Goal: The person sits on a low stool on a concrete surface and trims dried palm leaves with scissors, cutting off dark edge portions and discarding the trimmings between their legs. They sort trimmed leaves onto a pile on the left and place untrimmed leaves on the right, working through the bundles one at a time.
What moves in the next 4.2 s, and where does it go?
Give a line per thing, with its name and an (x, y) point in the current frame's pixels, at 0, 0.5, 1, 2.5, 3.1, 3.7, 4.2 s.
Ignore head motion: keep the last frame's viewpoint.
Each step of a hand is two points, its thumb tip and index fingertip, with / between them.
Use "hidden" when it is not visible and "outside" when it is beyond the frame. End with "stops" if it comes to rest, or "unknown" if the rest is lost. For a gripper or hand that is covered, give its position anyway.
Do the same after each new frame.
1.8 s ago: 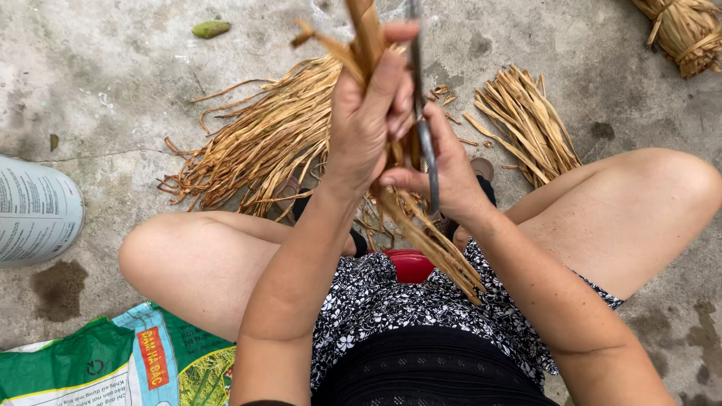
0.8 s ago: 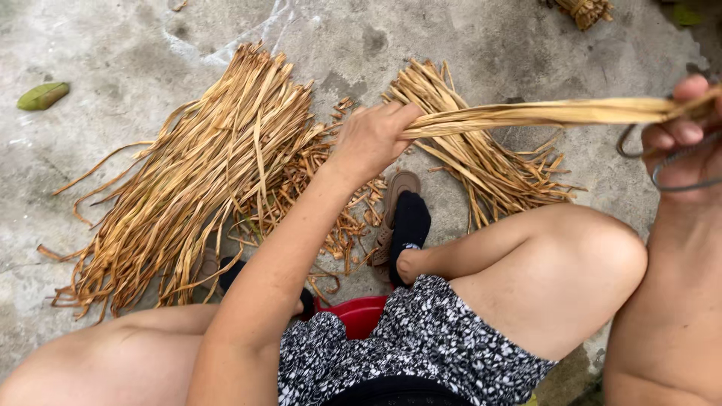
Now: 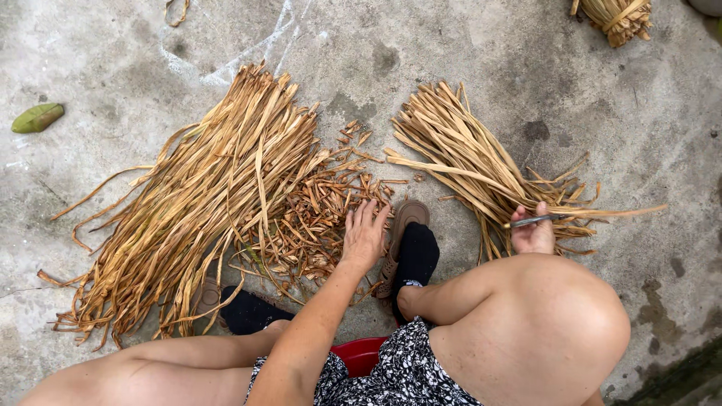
large metal scissors: (534, 220) hidden hidden (375, 261) (348, 286) (319, 298) (336, 291)
small bunch of dried palm leaves: (521, 203) (482, 185) (482, 185) hidden hidden hidden hidden
bunch of dried palm leaves with dark tips: hidden hidden hidden (337, 303) (339, 296) (298, 303) (315, 306)
left hand: (383, 230)/(388, 202) (344, 210)/(343, 191) (268, 185)/(215, 170) (339, 327)/(322, 311) (357, 323)/(335, 288) (295, 293)/(300, 268) (312, 311)/(311, 288)
right hand: (548, 188)/(534, 187) (440, 265)/(440, 263) (412, 318)/(414, 317) (340, 291)/(328, 268) (323, 327)/(328, 287) (310, 334)/(308, 303) (317, 306)/(322, 283)

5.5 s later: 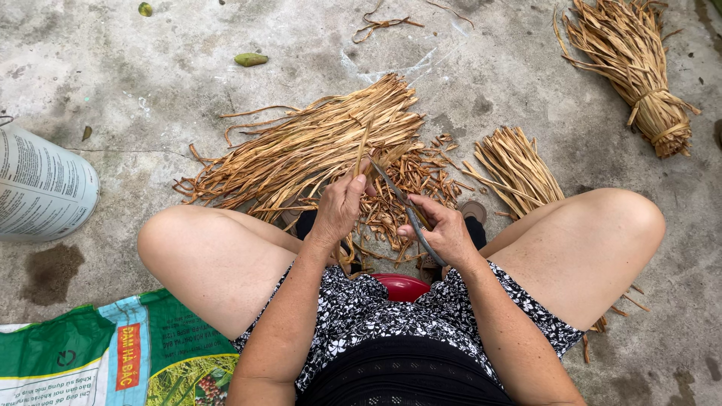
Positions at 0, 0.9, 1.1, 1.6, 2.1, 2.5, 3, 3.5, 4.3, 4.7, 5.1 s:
large metal scissors: (408, 208) (421, 200) (453, 187) (426, 201) (425, 205) (425, 204) (434, 206) (440, 199) (484, 192) (472, 195) (463, 201)
bunch of dried palm leaves with dark tips: (349, 203) (344, 203) (338, 199) (339, 204) (348, 207) (345, 208) (349, 212) (353, 214) (289, 101) (320, 136) (331, 158)
left hand: (363, 170)/(370, 155) (365, 174)/(375, 160) (361, 172)/(366, 171) (369, 185)/(365, 172) (367, 185)/(373, 181) (371, 188)/(373, 183) (382, 193)/(381, 191) (386, 196)/(384, 196) (311, 64)/(305, 69) (340, 120)/(341, 128) (358, 153)/(352, 142)
right hand: (400, 231)/(407, 198) (412, 222)/(415, 203) (430, 208)/(434, 193) (410, 226)/(418, 197) (408, 227)/(416, 195) (410, 227)/(416, 204) (418, 223)/(424, 195) (424, 214)/(427, 203) (472, 198)/(464, 190) (460, 199)/(453, 194) (449, 203)/(444, 202)

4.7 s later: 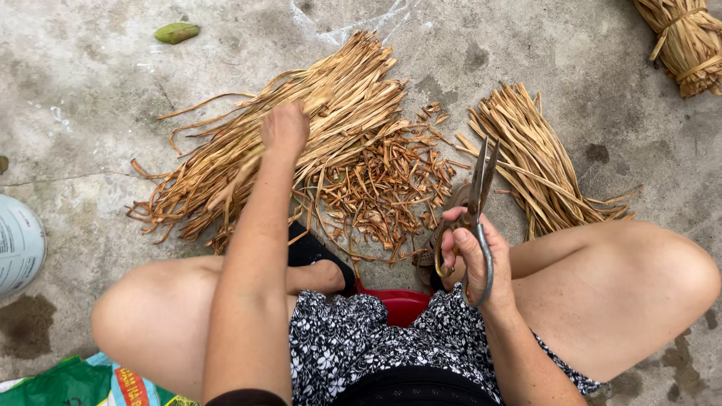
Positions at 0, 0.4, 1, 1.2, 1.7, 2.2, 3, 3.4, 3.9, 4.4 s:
large metal scissors: (472, 220) (460, 216) (458, 214) (458, 213) (460, 197) (437, 210) (416, 216) (455, 221) (457, 220) (476, 213)
bunch of dried palm leaves with dark tips: (282, 135) (301, 153) (300, 137) (292, 118) (365, 205) (380, 234) (366, 236) (366, 245) (356, 250) (370, 250)
left hand: (303, 111)/(306, 121) (332, 142)/(324, 129) (325, 122)/(315, 118) (316, 105)/(307, 96) (384, 200)/(385, 199) (386, 221)/(384, 198) (373, 219)/(377, 202) (381, 226)/(386, 220) (373, 230)/(380, 220) (396, 249)/(397, 226)
right hand: (457, 230)/(448, 215) (444, 223)/(438, 215) (443, 222)/(437, 213) (441, 221)/(436, 209) (430, 212)/(439, 190) (402, 237)/(415, 203) (398, 239)/(401, 214) (425, 230)/(441, 204) (428, 230)/(441, 201) (441, 228)/(462, 195)

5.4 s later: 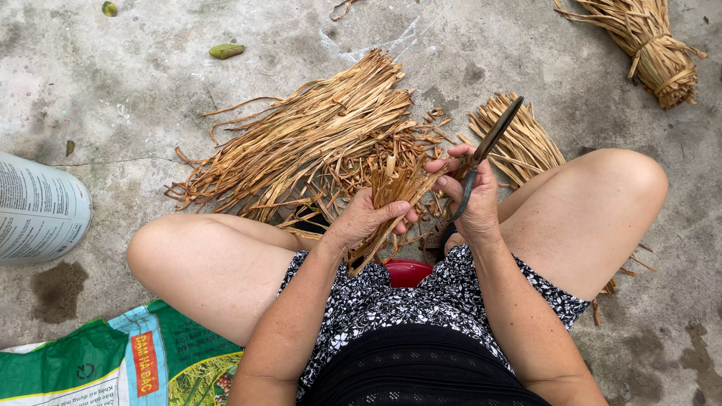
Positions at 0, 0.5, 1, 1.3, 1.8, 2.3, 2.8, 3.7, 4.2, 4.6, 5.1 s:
large metal scissors: (473, 165) (424, 183) (416, 189) (419, 187) (449, 171) (461, 184) (410, 198) (411, 199) (428, 187) (418, 188) (425, 185)
bunch of dried palm leaves with dark tips: (386, 205) (364, 199) (366, 198) (368, 198) (381, 202) (371, 200) (336, 189) (344, 192) (344, 192) (356, 200) (360, 203)
left hand: (404, 204)/(411, 203) (383, 182)/(385, 171) (388, 184)/(388, 176) (390, 186)/(391, 179) (405, 198)/(408, 189) (395, 188)/(394, 182) (359, 167)/(355, 156) (367, 178)/(366, 173) (367, 179)/(367, 176) (385, 198)/(382, 191) (397, 203)/(395, 187)
right hand: (440, 178)/(453, 151) (399, 204)/(415, 160) (394, 210)/(407, 171) (402, 201)/(405, 183) (419, 182)/(437, 159) (426, 188)/(443, 165) (395, 221)/(400, 196) (399, 219)/(401, 204) (412, 204)/(423, 171) (414, 210)/(419, 172) (418, 211)/(424, 169)

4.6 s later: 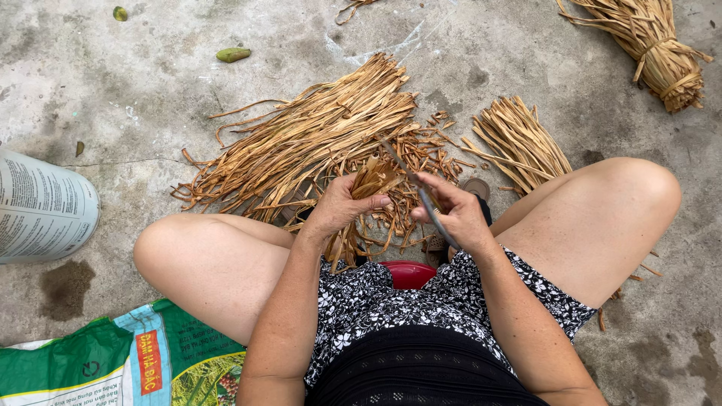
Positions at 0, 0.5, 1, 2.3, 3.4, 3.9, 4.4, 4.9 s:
large metal scissors: (421, 189) (428, 186) (426, 192) (466, 167) (589, 158) (527, 169) (491, 181) (471, 192)
bunch of dried palm leaves with dark tips: (359, 201) (363, 204) (364, 206) (377, 191) (466, 156) (357, 164) (321, 159) (305, 168)
left hand: (388, 199)/(385, 192) (399, 204)/(398, 189) (402, 202)/(398, 195) (414, 179)/(403, 148) (409, 182)/(444, 202) (297, 132)/(309, 123) (253, 125)/(262, 108) (247, 125)/(259, 108)
right hand: (416, 211)/(422, 174) (421, 212)/(426, 170) (420, 228)/(424, 178) (436, 198)/(454, 148) (519, 158)/(557, 143) (482, 191)/(498, 167) (466, 194)/(473, 181) (452, 202)/(467, 192)

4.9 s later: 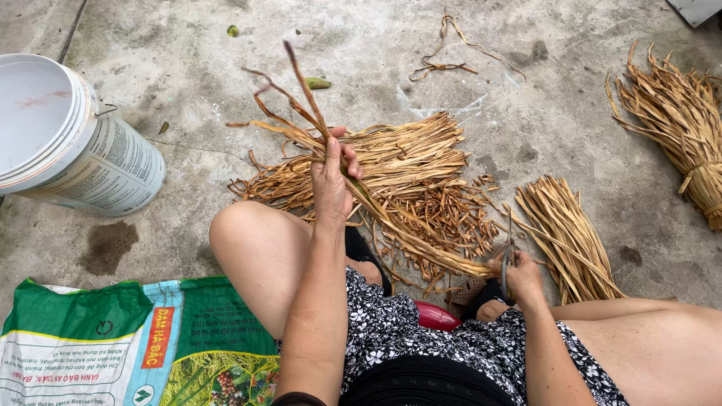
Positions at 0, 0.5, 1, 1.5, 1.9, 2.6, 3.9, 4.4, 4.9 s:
large metal scissors: (508, 254) (546, 236) (467, 238) (466, 236) (468, 244) (460, 242) (463, 249) (459, 251) (453, 254)
bunch of dried palm leaves with dark tips: (363, 192) (375, 193) (398, 209) (406, 219) (405, 219) (406, 221) (407, 223) (401, 235) (396, 248)
left hand: (333, 141)/(345, 131) (380, 170)/(395, 160) (412, 188)/(430, 185) (425, 203)/(437, 211) (422, 202)/(439, 204) (421, 205)/(428, 209) (429, 201)/(442, 197) (429, 208)/(430, 209) (423, 230)/(418, 225)
right hand: (487, 258)/(503, 254) (524, 241)/(549, 227) (453, 266)/(471, 231) (453, 260)/(469, 226) (455, 268)/(471, 237) (454, 264)/(469, 233) (452, 259)/(447, 249) (442, 276)/(463, 244) (438, 280)/(459, 250)

